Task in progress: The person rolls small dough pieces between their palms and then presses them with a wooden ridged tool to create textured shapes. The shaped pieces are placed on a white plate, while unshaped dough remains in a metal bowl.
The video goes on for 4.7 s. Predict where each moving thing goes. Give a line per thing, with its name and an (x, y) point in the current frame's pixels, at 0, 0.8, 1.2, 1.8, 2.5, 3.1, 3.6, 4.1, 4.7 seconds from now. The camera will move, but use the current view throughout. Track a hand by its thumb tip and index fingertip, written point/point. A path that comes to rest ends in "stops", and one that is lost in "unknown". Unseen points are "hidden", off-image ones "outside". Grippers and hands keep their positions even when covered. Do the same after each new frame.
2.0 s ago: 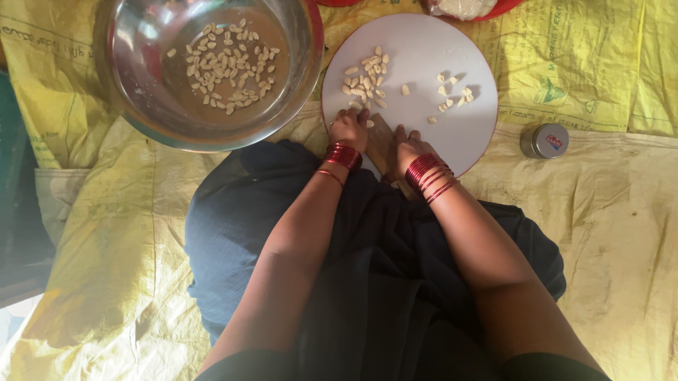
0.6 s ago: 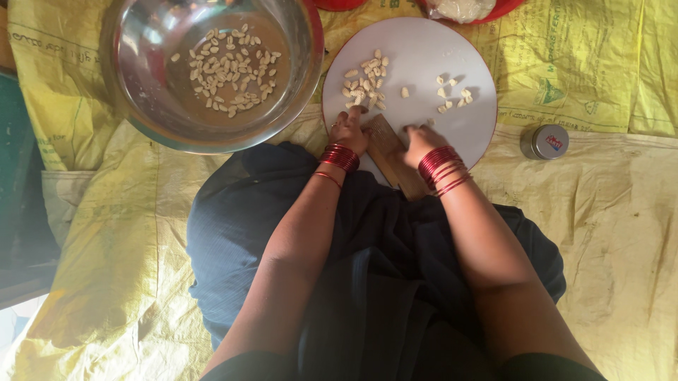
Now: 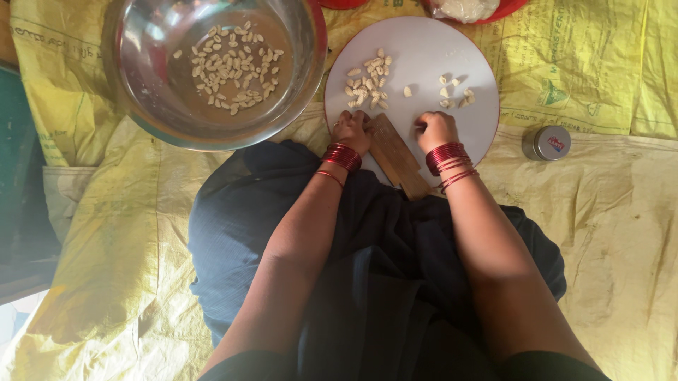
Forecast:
small dough piece: (414, 132) (387, 143) hidden hidden (373, 125) (361, 99) hidden hidden hidden
left hand: (373, 131)/(364, 120) (390, 131)/(364, 119) (395, 146)/(365, 119) (391, 145)/(368, 121) (370, 119)/(363, 121) (357, 95)/(356, 109) (377, 69)/(370, 78) (360, 49)/(350, 61) (345, 118)/(340, 109)
right hand: (418, 128)/(416, 123) (391, 180)/(406, 124) (390, 187)/(400, 135) (391, 189)/(404, 133) (393, 188)/(407, 131) (392, 189)/(407, 130) (396, 184)/(405, 129) (397, 183)/(408, 125) (440, 118)/(448, 103)

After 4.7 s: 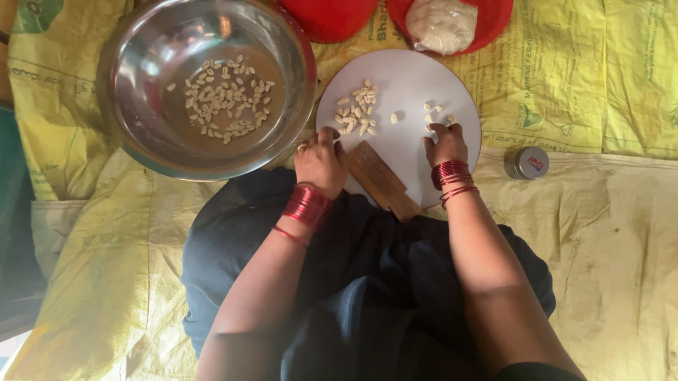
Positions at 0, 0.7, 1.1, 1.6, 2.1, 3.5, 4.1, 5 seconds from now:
wooden ridged board: (381, 181) (381, 181) (385, 180) (392, 164) (393, 167) (395, 170) (387, 170) (385, 168)
left hand: (340, 143)/(335, 135) (356, 152)/(344, 147) (375, 181)/(366, 173) (390, 181)/(381, 145) (380, 179)/(384, 154) (378, 210)/(369, 191) (377, 206)/(370, 160) (374, 200)/(366, 159)
right hand: (427, 141)/(434, 127) (426, 142)/(426, 139) (401, 172)/(398, 165) (408, 170)/(407, 163) (419, 159)/(420, 153) (412, 145)/(416, 144) (396, 162)/(401, 157) (391, 157)/(409, 141)

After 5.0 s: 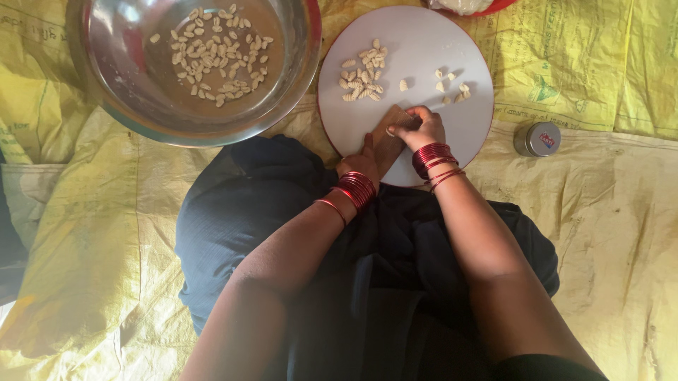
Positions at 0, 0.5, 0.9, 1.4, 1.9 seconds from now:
small dough piece: (391, 132) (406, 116) (396, 102) (387, 99) (387, 99)
right hand: (390, 132)/(409, 115) (408, 110)/(415, 111) (407, 109)/(404, 110) (442, 117)/(444, 107) (406, 120)/(408, 115)

